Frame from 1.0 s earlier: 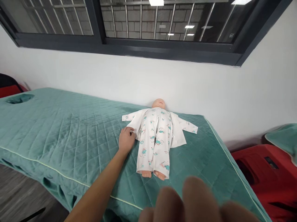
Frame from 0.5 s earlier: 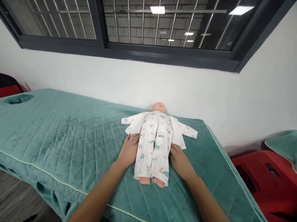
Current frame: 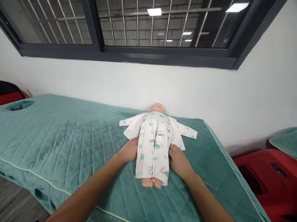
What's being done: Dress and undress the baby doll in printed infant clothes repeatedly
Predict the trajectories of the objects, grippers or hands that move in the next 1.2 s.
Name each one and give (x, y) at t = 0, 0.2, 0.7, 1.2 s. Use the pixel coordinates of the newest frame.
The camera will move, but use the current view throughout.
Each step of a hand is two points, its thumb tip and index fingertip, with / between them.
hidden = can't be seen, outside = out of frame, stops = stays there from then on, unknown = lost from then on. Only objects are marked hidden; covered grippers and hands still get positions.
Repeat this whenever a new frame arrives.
left hand: (145, 148)/(149, 142) (144, 146)/(147, 143) (128, 140)/(132, 137) (126, 130)/(126, 131)
right hand: (169, 154)/(163, 152) (170, 156)/(164, 155) (179, 145)/(177, 144) unknown

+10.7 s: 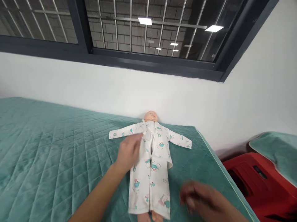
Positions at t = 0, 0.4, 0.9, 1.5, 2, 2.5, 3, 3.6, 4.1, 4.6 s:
left hand: (138, 141)/(143, 136) (142, 121)/(145, 120) (148, 121)/(149, 123) (149, 120)/(152, 121) (150, 120)/(152, 121) (150, 121)/(152, 121) (150, 121)/(151, 120) (149, 123)/(152, 121) (149, 121)/(155, 122) (149, 120)/(153, 121)
right hand: (179, 186)/(179, 190) (156, 120)/(157, 123) (156, 124)/(155, 125) (153, 121)/(153, 120) (153, 121)/(151, 121) (152, 122)/(152, 121) (152, 123)/(152, 121) (152, 124)/(153, 123) (154, 121)/(152, 124) (154, 121)/(151, 122)

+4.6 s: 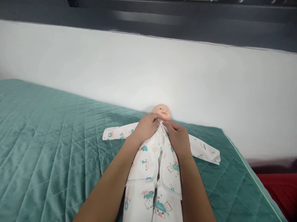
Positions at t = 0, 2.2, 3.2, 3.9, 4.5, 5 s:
right hand: (166, 123)/(162, 122) (197, 156)/(203, 156) (168, 139)/(167, 142) (162, 143)/(162, 139) (156, 145)/(162, 140) (157, 146)/(159, 135)

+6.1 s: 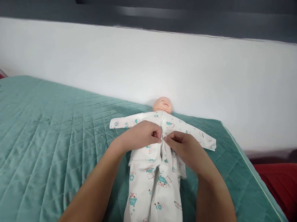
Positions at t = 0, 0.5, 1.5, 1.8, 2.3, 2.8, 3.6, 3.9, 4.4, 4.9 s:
white printed baby pants: (155, 191) (155, 191) (155, 191) (155, 191) (155, 191) (155, 191) (154, 197) (152, 203) (152, 193) (149, 213)
left hand: (160, 140)/(157, 142) (164, 138)/(163, 140) (155, 142)/(159, 140) (155, 140)/(161, 138) (154, 143)/(161, 137) (155, 150)/(155, 151) (150, 168)/(152, 169) (127, 208)/(134, 202) outside outside
right hand: (166, 137)/(175, 147) (166, 131)/(166, 143) (167, 130)/(166, 138) (166, 131)/(166, 138) (168, 130)/(166, 137) (178, 125)/(177, 130) (172, 195)/(171, 177) outside outside outside

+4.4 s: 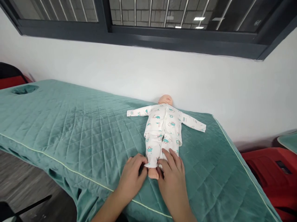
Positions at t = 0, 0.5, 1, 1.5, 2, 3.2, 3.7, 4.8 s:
white printed baby pants: (161, 150) (161, 152) (162, 154) (162, 151) (165, 153) (162, 153) (162, 154) (161, 158)
left hand: (145, 165)/(148, 166) (143, 168)/(146, 170) (145, 175)/(149, 168) (158, 168)/(165, 165) (163, 172)/(168, 169) (154, 177)/(157, 168) (155, 175)/(159, 176) (130, 114)/(131, 108)
right hand: (161, 167)/(157, 166) (162, 170)/(158, 167) (167, 181)/(165, 169) (174, 173)/(173, 166) (183, 180)/(181, 183) (182, 192)/(180, 178) (187, 183)/(186, 173) (189, 128)/(195, 121)

